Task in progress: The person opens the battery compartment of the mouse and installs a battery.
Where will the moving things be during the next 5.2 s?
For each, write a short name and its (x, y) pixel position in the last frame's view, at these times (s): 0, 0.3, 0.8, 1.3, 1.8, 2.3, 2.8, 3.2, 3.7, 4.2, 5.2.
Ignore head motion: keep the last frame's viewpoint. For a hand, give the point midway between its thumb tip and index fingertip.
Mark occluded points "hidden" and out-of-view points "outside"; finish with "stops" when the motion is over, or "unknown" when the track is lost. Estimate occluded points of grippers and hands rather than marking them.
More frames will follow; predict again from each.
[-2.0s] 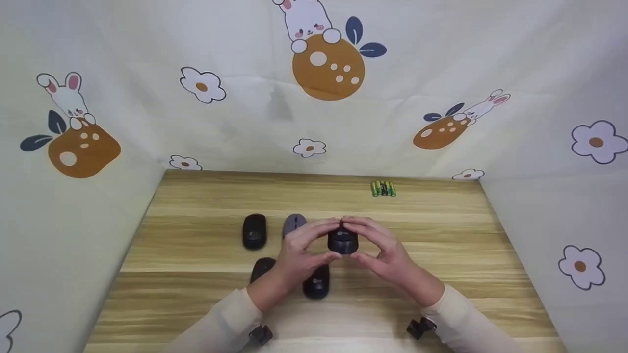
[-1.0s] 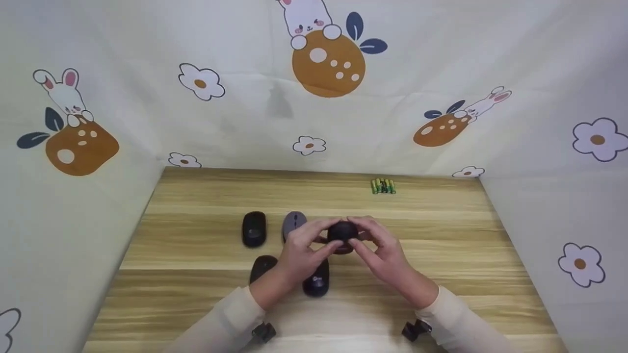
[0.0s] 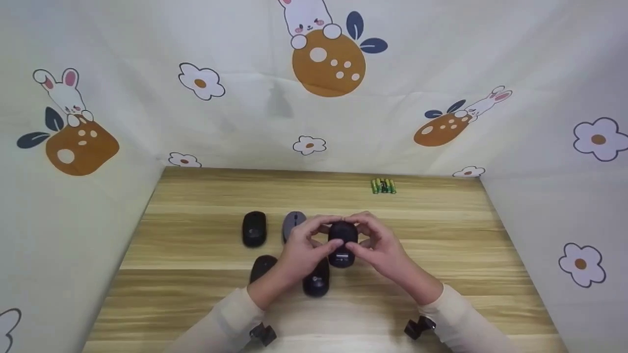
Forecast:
black battery cover: (343, 231) (344, 230) (346, 227) (351, 225) (369, 213) (386, 207) (395, 203) stops
right hand: (341, 236) (342, 235) (342, 232) (348, 229) (366, 218) (383, 212) (392, 207) (392, 207) (392, 208) (392, 209) (393, 198)

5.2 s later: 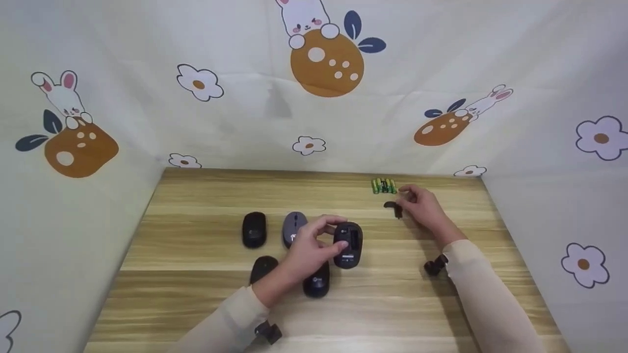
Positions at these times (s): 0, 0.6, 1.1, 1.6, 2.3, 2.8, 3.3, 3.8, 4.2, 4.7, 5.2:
green and yellow battery: (394, 186) (394, 186) (393, 186) (399, 190) (393, 189) (380, 199) (374, 205) (368, 214) (362, 222) (357, 233) (355, 236)
right hand: (394, 198) (390, 190) (388, 189) (394, 192) (389, 191) (378, 196) (371, 202) (365, 209) (359, 218) (352, 228) (350, 233)

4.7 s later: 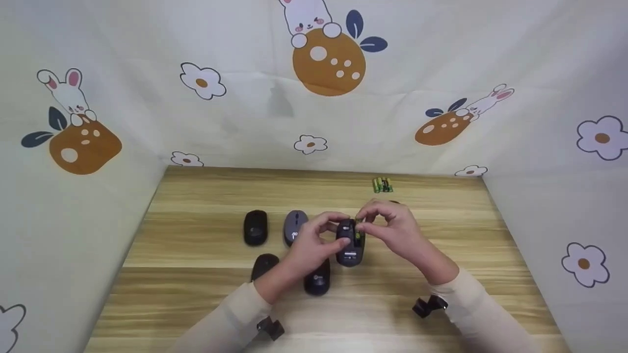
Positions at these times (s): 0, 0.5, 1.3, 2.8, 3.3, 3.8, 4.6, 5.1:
black wireless mouse: (350, 242) (350, 242) (350, 242) (352, 242) (352, 241) (351, 239) (356, 237) (362, 234)

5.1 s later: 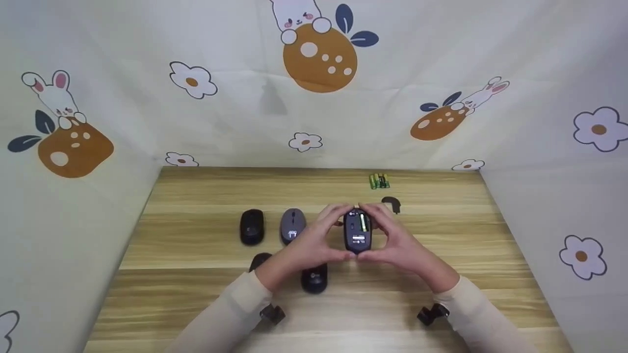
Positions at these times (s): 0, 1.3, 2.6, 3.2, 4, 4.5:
black wireless mouse: (358, 231) (374, 210) stops
green and yellow battery: (363, 223) (378, 202) stops
left hand: (351, 233) (367, 211) (367, 217) (367, 215) (362, 209) (352, 215)
right hand: (354, 233) (368, 212) (368, 214) (368, 214) (372, 212) (369, 221)

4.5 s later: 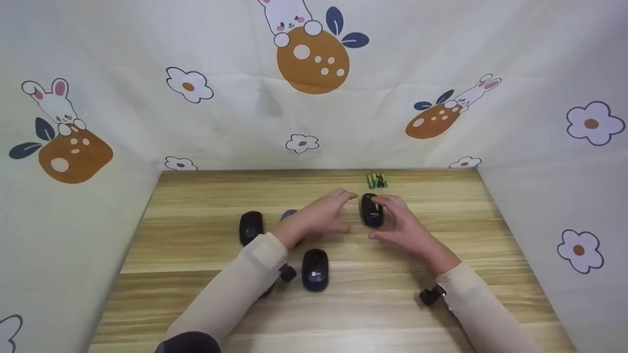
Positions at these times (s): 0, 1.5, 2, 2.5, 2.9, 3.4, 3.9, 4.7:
black wireless mouse: (315, 270) (315, 270) (315, 270) (315, 271) (315, 271) (319, 267) (323, 258) (328, 251)
left hand: (350, 215) (318, 255) (314, 268) (312, 272) (311, 272) (313, 267) (318, 260) (322, 254)
right hand: (367, 221) (331, 261) (320, 272) (315, 273) (314, 273) (317, 269) (322, 260) (327, 256)

